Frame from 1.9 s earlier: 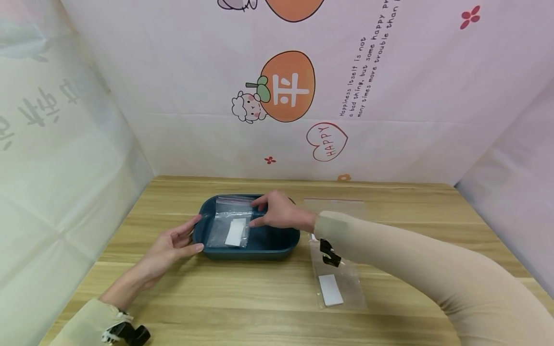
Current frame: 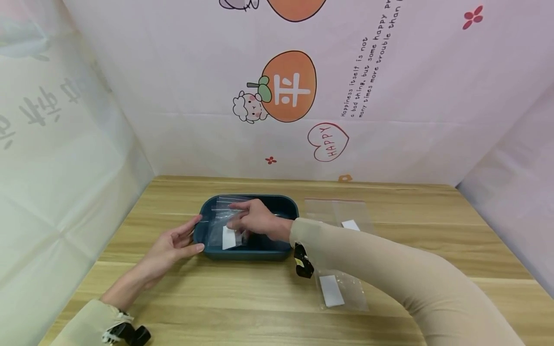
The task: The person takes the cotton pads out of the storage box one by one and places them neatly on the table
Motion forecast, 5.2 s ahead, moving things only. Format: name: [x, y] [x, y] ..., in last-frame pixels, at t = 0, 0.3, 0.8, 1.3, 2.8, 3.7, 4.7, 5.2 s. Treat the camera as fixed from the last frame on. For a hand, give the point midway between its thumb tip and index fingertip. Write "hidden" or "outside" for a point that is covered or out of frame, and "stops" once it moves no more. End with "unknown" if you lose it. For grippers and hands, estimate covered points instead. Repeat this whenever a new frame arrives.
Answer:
clear zip bag with white cotton pad: [230, 224] [230, 223] [234, 218] [251, 212] [347, 247] [372, 275] stops
right hand: [234, 216] [235, 219] [242, 212] [258, 201] [356, 236] [383, 265] [382, 269] [383, 275]

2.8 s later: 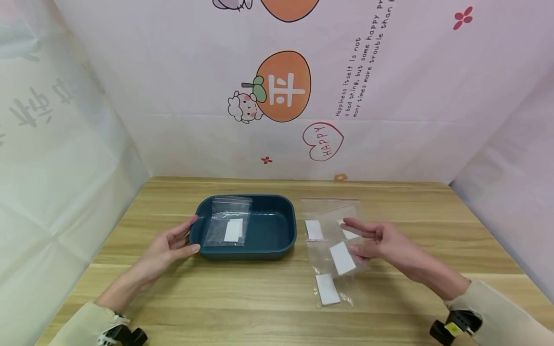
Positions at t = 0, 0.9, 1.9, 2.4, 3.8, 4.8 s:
clear zip bag with white cotton pad: [342, 245] [367, 273] [367, 274] [366, 274] [367, 279] [367, 279]
right hand: [352, 234] [379, 262] [377, 266] [378, 273] [309, 222] [248, 221]

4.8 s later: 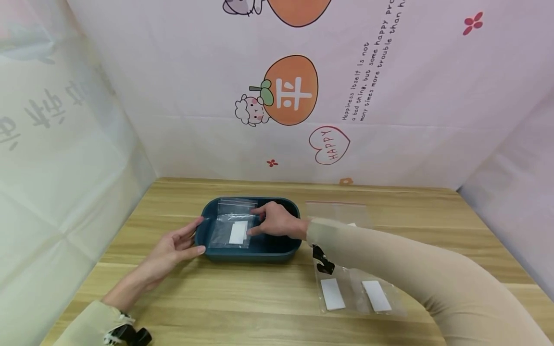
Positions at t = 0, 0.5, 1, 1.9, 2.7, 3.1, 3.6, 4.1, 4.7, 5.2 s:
clear zip bag with white cotton pad: [234, 224] [234, 224] [235, 225] [228, 227] [229, 225] [234, 221] [254, 215] [289, 216] [359, 238] [403, 270]
right hand: [253, 223] [252, 226] [252, 229] [243, 219] [233, 220] [241, 217] [261, 210] [298, 210] [365, 228] [409, 257]

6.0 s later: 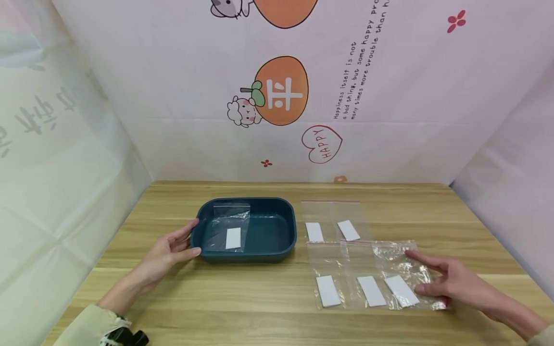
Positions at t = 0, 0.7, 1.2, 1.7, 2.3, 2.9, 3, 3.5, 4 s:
clear zip bag with white cotton pad: [406, 276] [404, 276] [394, 283] stops
right hand: [416, 267] [416, 269] [419, 267] [382, 239] [293, 214] [251, 220] [250, 221] [247, 227] [248, 230]

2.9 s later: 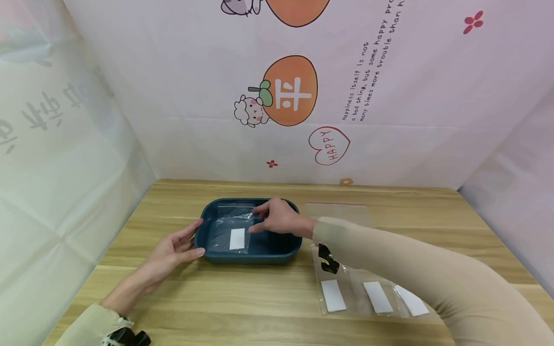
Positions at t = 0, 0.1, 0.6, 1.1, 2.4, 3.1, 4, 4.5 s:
clear zip bag with white cotton pad: [233, 229] [233, 229] [233, 229] [233, 229] [236, 228] [229, 231] [255, 219] [288, 207]
right hand: [256, 221] [254, 222] [252, 228] [252, 231] [250, 221] [237, 230] [259, 214] [297, 198]

